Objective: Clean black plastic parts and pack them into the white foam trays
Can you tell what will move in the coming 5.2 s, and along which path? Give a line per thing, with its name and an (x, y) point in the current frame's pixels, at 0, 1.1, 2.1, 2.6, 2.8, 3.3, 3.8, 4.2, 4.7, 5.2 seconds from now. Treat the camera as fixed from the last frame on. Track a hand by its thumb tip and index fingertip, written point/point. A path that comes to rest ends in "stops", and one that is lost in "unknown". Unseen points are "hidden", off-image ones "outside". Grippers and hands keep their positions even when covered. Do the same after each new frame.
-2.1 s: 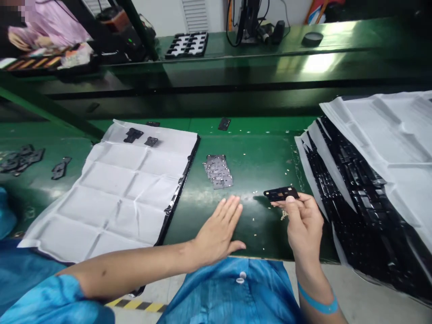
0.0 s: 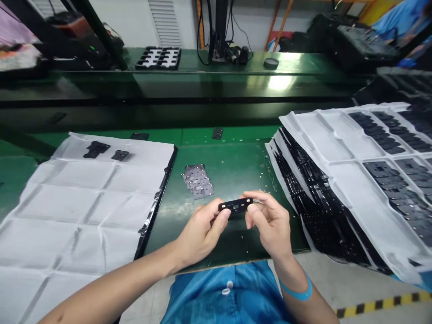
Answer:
left hand: (230, 210)/(223, 224) (229, 216)/(227, 229) (230, 214)/(227, 226) (230, 214)/(226, 226) (230, 211)/(226, 223) (222, 205)/(220, 223) (222, 205)/(222, 220) (222, 202)/(220, 219) (225, 205)/(223, 219) (225, 205)/(224, 218)
right hand: (248, 205)/(244, 197) (248, 208)/(239, 207) (245, 206)/(239, 206) (246, 208)/(239, 207) (245, 211)/(240, 207) (244, 214)/(235, 214) (244, 214)/(235, 212) (244, 216)/(235, 212) (246, 214)/(238, 211) (246, 213)/(240, 210)

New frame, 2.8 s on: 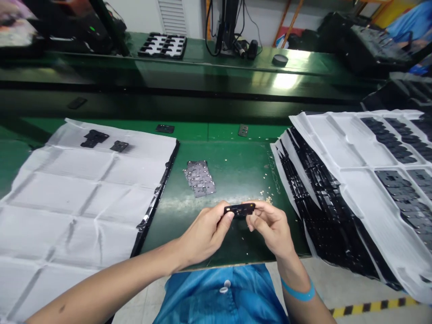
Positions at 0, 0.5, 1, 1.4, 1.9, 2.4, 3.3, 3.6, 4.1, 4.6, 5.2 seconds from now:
black plastic plate with cutouts: (240, 210) (237, 213) (238, 212) (238, 212) (240, 212) (240, 210) (247, 204) (250, 204) (250, 215) (251, 219) (240, 222)
left hand: (233, 213)/(228, 225) (226, 206)/(222, 224) (225, 206)/(224, 221) (225, 203)/(222, 220) (228, 205)/(225, 221) (228, 205)/(226, 219) (238, 205)/(233, 213) (236, 210)/(237, 218) (245, 217)/(240, 230) (245, 220)/(236, 239) (232, 213)/(227, 235)
right hand: (249, 214)/(243, 209) (247, 217)/(239, 216) (247, 216)/(238, 214) (247, 218)/(239, 214) (250, 217)/(241, 213) (250, 215)/(243, 212) (255, 210)/(251, 199) (260, 209)/(257, 197) (264, 210)/(254, 210) (264, 212)/(256, 215) (253, 217)/(247, 219)

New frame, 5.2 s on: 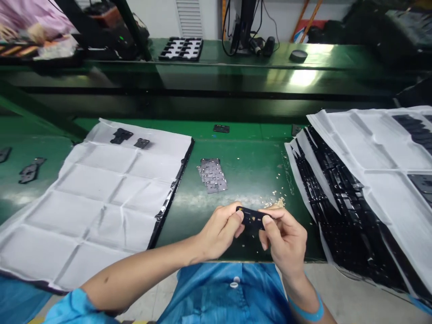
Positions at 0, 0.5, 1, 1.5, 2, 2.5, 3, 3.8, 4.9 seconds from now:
black plastic plate with cutouts: (252, 219) (251, 218) (249, 220) (245, 220) (239, 218) (216, 197) (217, 191) stops
black plastic plate with cutouts: (142, 143) (142, 143) (142, 143) (142, 143) (142, 143) (142, 143) (142, 143) hidden (249, 218)
left hand: (244, 209)/(239, 231) (243, 212)/(237, 233) (240, 208)/(233, 231) (232, 209)/(231, 229) (231, 211)/(226, 215) (211, 196)/(210, 196) (188, 169)/(188, 167) (217, 187)/(222, 179) (253, 223)/(251, 237)
right hand: (265, 215)/(259, 217) (263, 215)/(258, 215) (259, 220)/(254, 216) (253, 222)/(248, 215) (247, 213)/(242, 212) (241, 210)/(236, 202) (243, 210)/(235, 206) (234, 204)/(232, 192) (273, 220)/(263, 216)

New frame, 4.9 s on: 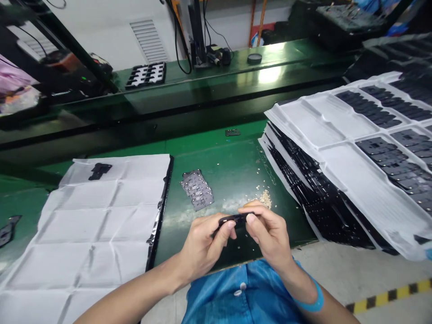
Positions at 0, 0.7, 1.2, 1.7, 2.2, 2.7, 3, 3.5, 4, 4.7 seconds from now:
black plastic plate with cutouts: (234, 219) (233, 218) (233, 210) (229, 215) (229, 213) (240, 199) (237, 204) (238, 213) (237, 218) (229, 221)
left hand: (231, 223)/(233, 237) (229, 221)/(234, 238) (225, 213)/(231, 225) (217, 210)/(219, 228) (215, 210)/(217, 224) (233, 213)/(235, 203) (231, 206)/(232, 224) (232, 217)/(232, 238) (230, 221)/(227, 245) (218, 214)/(219, 238)
right hand: (248, 215)/(239, 214) (244, 213)/(234, 216) (242, 209)/(235, 208) (238, 218)/(226, 211) (237, 218)/(226, 211) (251, 200)/(242, 194) (247, 203)/(237, 197) (249, 207)/(243, 205) (248, 210)/(243, 213) (239, 215)/(235, 218)

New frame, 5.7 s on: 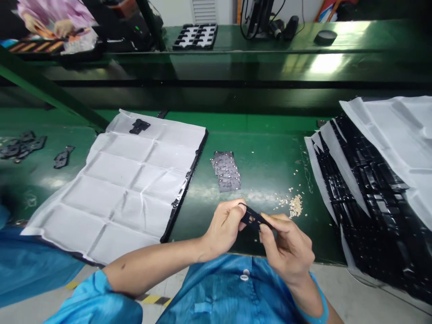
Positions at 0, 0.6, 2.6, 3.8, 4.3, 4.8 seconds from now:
black plastic plate with cutouts: (255, 219) (244, 208) (229, 189) hidden hidden hidden
black plastic plate with cutouts: (141, 124) (141, 124) (143, 116) (218, 180) (279, 213) (282, 216)
dark gray plastic plate: (135, 131) (135, 131) (146, 121) (180, 155) stops
left hand: (244, 203)/(240, 226) (237, 205)/(231, 206) (148, 113)/(143, 111) (217, 180)/(205, 185) (266, 214)/(258, 221) (270, 216)/(260, 223)
right hand: (262, 229)/(260, 218) (252, 210)/(251, 200) (262, 208)/(254, 205) (261, 214)/(256, 198) (292, 211)/(271, 207) (292, 213)/(272, 210)

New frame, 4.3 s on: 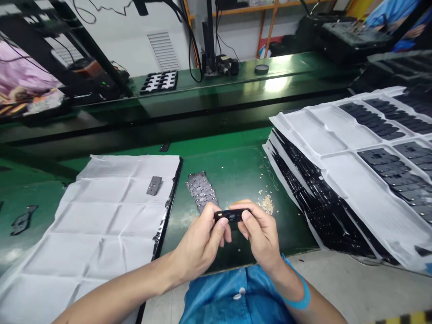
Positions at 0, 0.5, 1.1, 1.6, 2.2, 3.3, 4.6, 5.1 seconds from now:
black plastic plate with cutouts: (232, 215) (239, 216) (232, 211) (220, 215) (221, 218) (241, 210) (218, 218) (213, 216)
left hand: (226, 219)/(223, 228) (231, 220)/(227, 230) (229, 215)/(228, 226) (221, 211)/(222, 226) (220, 212)/(220, 225) (236, 218)/(234, 235) (227, 215)/(223, 232) (224, 217)/(222, 232)
right hand: (245, 211)/(230, 212) (248, 212)/(234, 215) (244, 211)/(235, 211) (241, 220)/(228, 215) (239, 222)/(227, 217) (255, 213)/(244, 210) (246, 216)/(236, 217) (244, 217)/(235, 217)

